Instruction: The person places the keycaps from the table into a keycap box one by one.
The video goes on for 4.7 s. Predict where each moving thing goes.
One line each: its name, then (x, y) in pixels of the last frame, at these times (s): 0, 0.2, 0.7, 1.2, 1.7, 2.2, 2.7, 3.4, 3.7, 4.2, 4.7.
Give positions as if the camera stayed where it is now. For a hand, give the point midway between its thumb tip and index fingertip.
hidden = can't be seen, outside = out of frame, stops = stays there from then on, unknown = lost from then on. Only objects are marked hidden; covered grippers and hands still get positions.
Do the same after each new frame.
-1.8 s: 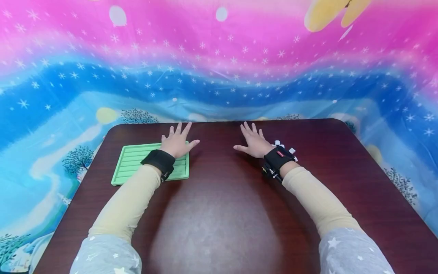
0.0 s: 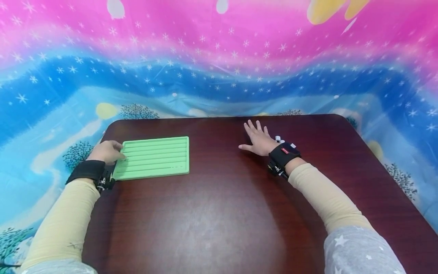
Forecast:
green ridged keycap tray: (153, 158) (152, 157) (153, 158) (156, 159) (163, 160) (169, 160) (178, 160) (192, 159) (197, 159) (204, 158) (213, 156)
left hand: (125, 152) (123, 153) (122, 155) (125, 156) (131, 157) (138, 157) (147, 156) (160, 153) (165, 152) (172, 152) (181, 148)

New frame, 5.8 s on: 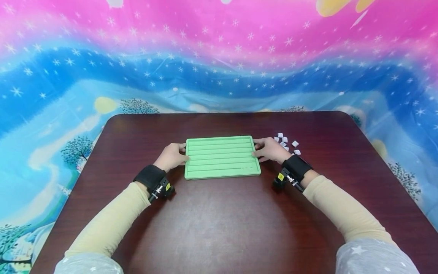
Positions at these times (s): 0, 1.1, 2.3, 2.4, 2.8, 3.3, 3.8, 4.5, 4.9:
green ridged keycap tray: (222, 157) (226, 165) stops
white keycap: (297, 152) (297, 152) hidden hidden (296, 152) (296, 152) (291, 148) (266, 144) (248, 143)
left hand: (190, 151) (193, 159) stops
right hand: (254, 148) (260, 157) (288, 146) (294, 146) (299, 151) (298, 152) (293, 149) (269, 145) (250, 144)

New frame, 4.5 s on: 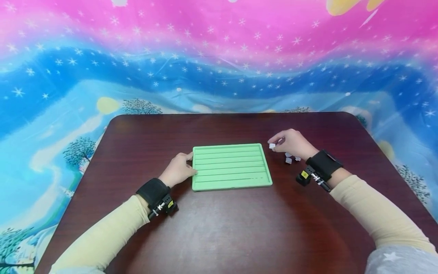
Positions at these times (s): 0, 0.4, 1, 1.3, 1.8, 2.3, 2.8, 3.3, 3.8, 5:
white keycap: (272, 145) (253, 144) (238, 148) (232, 148) (222, 148) (210, 149) (201, 149) (197, 149) stops
right hand: (274, 146) (254, 145) (239, 149) (233, 149) (224, 149) (211, 151) (202, 150) stops

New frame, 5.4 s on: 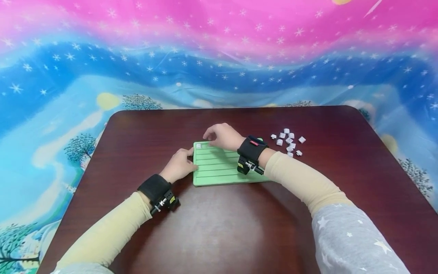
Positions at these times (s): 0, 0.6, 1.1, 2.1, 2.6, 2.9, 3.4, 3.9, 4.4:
white keycap: (290, 155) (290, 155) (290, 155) (290, 154) (288, 153) (287, 152) (283, 148) (276, 148) (266, 146)
right hand: (209, 142) (232, 144) (267, 144) (292, 154) (290, 153) (290, 153) (286, 149) (278, 150) (268, 149)

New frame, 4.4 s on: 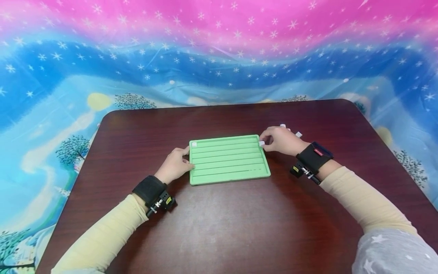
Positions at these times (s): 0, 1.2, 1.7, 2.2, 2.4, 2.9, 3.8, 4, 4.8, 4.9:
white keycap: (262, 143) (248, 140) (241, 139) (234, 141) (233, 140) (227, 139) (216, 139) (214, 141) (202, 141) (200, 142)
right hand: (264, 145) (250, 141) (243, 141) (236, 142) (234, 143) (229, 141) (216, 141) (215, 143) (203, 143) (202, 143)

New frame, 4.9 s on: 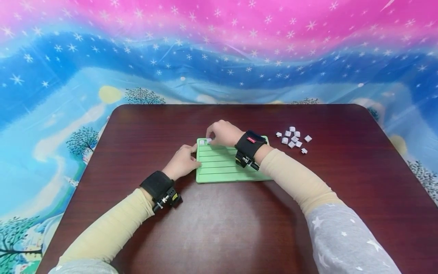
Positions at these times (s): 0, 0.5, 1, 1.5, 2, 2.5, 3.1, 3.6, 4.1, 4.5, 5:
right hand: (210, 142) (209, 143) (209, 143) (209, 143) (209, 143) (209, 143) (220, 139) (238, 138) (264, 137) (282, 138) (287, 140)

